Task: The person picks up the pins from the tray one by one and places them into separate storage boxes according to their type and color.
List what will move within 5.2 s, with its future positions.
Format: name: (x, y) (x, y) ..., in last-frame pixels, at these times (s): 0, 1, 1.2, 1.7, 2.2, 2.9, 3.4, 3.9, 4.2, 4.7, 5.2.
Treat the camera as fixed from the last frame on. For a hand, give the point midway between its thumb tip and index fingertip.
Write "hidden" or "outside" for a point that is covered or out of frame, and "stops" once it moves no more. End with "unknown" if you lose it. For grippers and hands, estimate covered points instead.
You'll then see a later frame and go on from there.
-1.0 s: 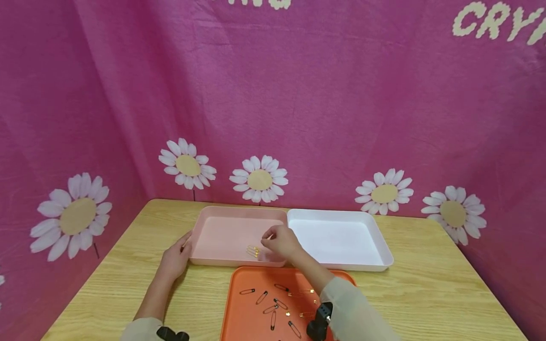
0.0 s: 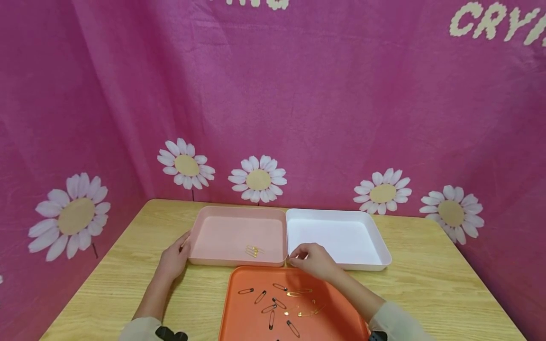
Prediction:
gold safety pin: (318, 312) (318, 312) (318, 312) (318, 309) (318, 309) (317, 283) (301, 262) (289, 252) (279, 246) (267, 242) (255, 240)
right hand: (293, 257) (322, 296) (325, 298) (325, 300) (330, 301) (325, 281) (312, 263) (298, 252) (289, 248) (277, 243) (267, 242)

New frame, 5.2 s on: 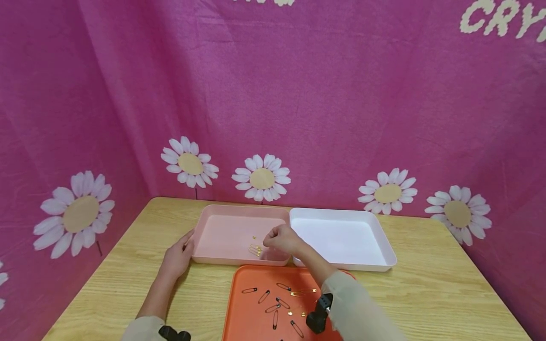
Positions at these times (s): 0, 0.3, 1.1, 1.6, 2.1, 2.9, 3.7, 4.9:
right hand: (271, 242) (263, 241) (264, 246) (266, 245) (265, 236) (279, 247) (307, 273) (322, 301)

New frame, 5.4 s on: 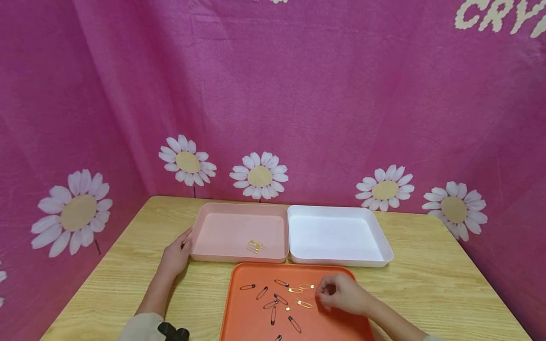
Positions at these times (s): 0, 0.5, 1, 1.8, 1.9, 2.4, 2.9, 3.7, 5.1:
gold safety pin: (315, 296) (309, 281) (297, 256) (275, 237) (272, 235) (260, 230) (254, 236) (256, 244) (256, 245)
right hand: (320, 292) (316, 276) (304, 255) (283, 236) (281, 234) (269, 229) (264, 237) (267, 242) (276, 241)

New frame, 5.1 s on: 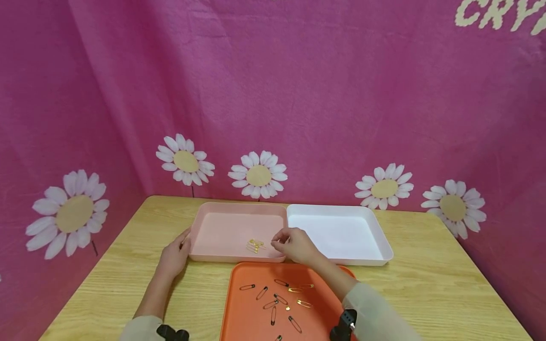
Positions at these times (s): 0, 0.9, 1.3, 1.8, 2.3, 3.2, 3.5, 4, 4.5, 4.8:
gold safety pin: (306, 286) (306, 286) (305, 287) (304, 285) (306, 278) (304, 257) (300, 251) (296, 246) (289, 243) (285, 240)
right hand: (276, 241) (310, 275) (314, 280) (314, 282) (315, 275) (313, 254) (310, 251) (304, 246) (297, 242) (292, 239)

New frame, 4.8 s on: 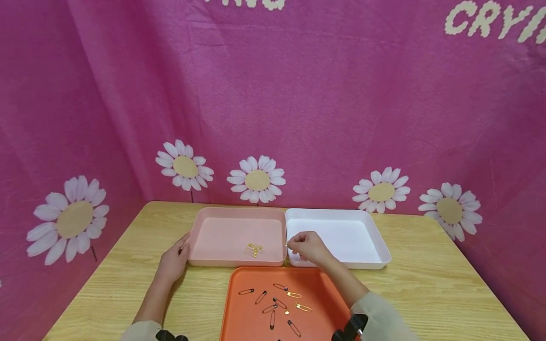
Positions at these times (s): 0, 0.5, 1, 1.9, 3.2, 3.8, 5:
gold safety pin: (283, 243) (272, 238) (262, 234) (253, 241) stops
right hand: (291, 243) (282, 240) (272, 237) (261, 242) (261, 238) (261, 242) (295, 268)

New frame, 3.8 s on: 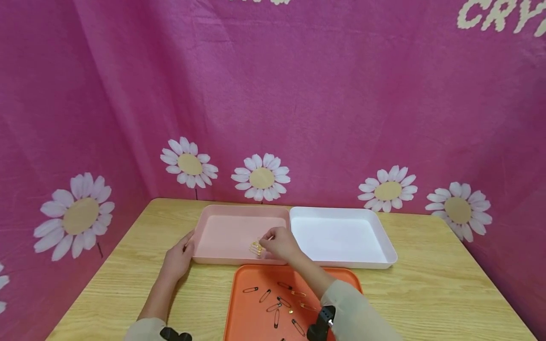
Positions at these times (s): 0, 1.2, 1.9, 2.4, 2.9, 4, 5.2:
gold safety pin: (305, 306) (305, 306) (305, 306) (308, 307) (307, 310) (308, 308) (296, 270)
right hand: (265, 240) (300, 267) (313, 298) (316, 306) (316, 305) (318, 307) (302, 276)

